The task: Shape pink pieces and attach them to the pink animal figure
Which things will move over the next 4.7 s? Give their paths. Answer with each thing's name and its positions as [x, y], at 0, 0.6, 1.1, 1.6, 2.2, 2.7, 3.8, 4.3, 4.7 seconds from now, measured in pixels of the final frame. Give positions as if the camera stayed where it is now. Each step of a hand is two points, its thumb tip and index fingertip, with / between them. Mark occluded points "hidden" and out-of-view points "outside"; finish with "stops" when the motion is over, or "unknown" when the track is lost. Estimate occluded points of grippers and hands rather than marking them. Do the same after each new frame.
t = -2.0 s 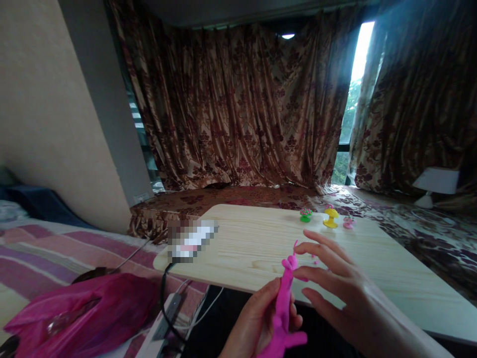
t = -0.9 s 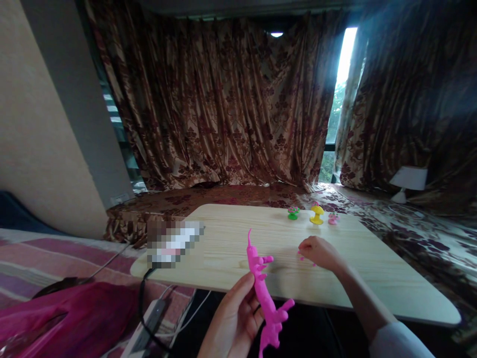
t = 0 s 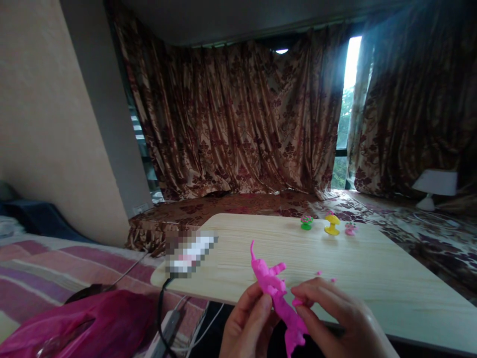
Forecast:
pink clay animal figure: [280, 303] [281, 303] [285, 305] [286, 304] [288, 305] [289, 317] [295, 323] [283, 311] [283, 312]
small pink clay piece: [294, 294] [288, 302] [290, 304] [291, 303] [294, 301] hidden hidden hidden hidden
left hand: [273, 297]/[270, 284] [276, 298]/[273, 284] [277, 298]/[274, 286] [280, 299]/[277, 287] [279, 295]/[280, 284] [281, 299]/[283, 286] [292, 308]/[302, 303] [278, 298]/[279, 290] [278, 296]/[279, 289]
right hand: [301, 308]/[291, 303] [294, 308]/[287, 308] [294, 308]/[290, 297] [297, 306]/[294, 312] [296, 314]/[293, 306] [320, 305]/[313, 299] [322, 321]/[306, 305] [351, 276]/[341, 273] [338, 276]/[335, 281]

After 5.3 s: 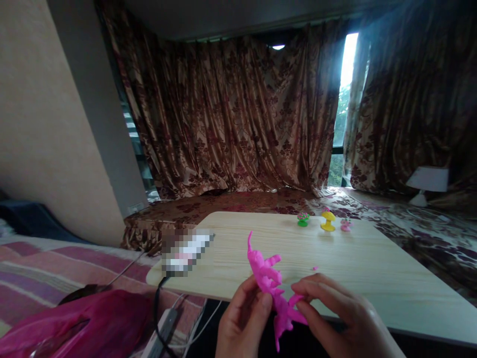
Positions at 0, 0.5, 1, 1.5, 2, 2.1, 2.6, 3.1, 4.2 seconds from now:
pink clay animal figure: [274, 294] [274, 293] [277, 295] [278, 298] [278, 297] [277, 296] [280, 298] [277, 299] [264, 294]
small pink clay piece: [294, 291] [288, 298] [288, 300] [285, 296] [289, 303] [287, 303] [288, 301] hidden hidden
left hand: [273, 296]/[264, 278] [275, 300]/[263, 279] [277, 302]/[267, 280] [277, 300]/[267, 280] [280, 303]/[269, 283] [279, 302]/[269, 281] [280, 300]/[271, 281] [272, 294]/[269, 278] [263, 286]/[265, 275]
right hand: [303, 305]/[292, 298] [295, 303]/[287, 307] [294, 304]/[288, 307] [301, 309]/[295, 297] [296, 306]/[293, 311] [296, 305]/[293, 305] [299, 306]/[293, 308] [306, 302]/[298, 288] [316, 262]/[312, 269]

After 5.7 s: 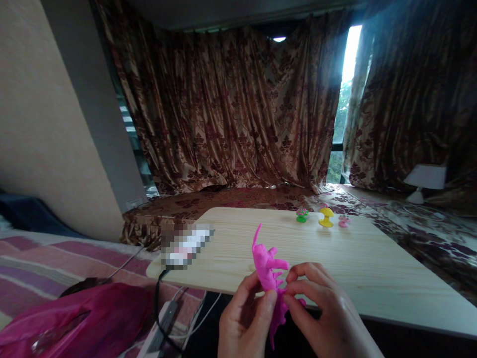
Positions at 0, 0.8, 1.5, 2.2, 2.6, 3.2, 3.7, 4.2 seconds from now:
pink clay animal figure: [271, 285] [269, 259] [279, 283] [287, 282] [281, 296] [290, 303] [282, 241] hidden
left hand: [280, 292]/[273, 274] [276, 259]/[282, 259] [281, 279]/[280, 266] [288, 284]/[284, 276] [280, 279]/[280, 274] [288, 290]/[288, 281] [282, 240]/[281, 233] unknown
right hand: [289, 293]/[282, 303] [314, 295]/[309, 282] [295, 309]/[292, 315] [293, 304]/[292, 315] [318, 288]/[313, 281] [312, 284]/[312, 280] [330, 277]/[326, 268] [324, 278]/[319, 271]

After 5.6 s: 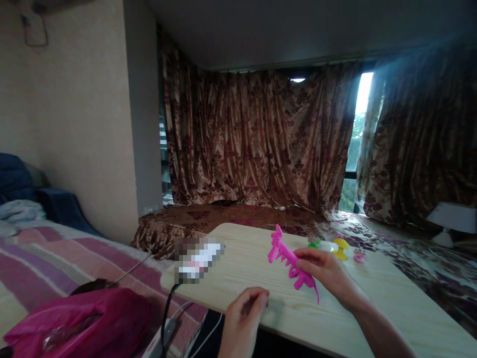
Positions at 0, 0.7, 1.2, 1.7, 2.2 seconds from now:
pink clay animal figure: [289, 259] [294, 277] [292, 281] [291, 281] [288, 283]
left hand: [267, 294]/[269, 299] [286, 313]/[286, 303] [287, 313]/[287, 301] [280, 310]/[284, 295] [274, 310]/[278, 285]
right hand: [295, 261]/[289, 259] [306, 285]/[301, 278] [302, 289]/[298, 282] [298, 296]/[299, 285] [295, 299]/[295, 289]

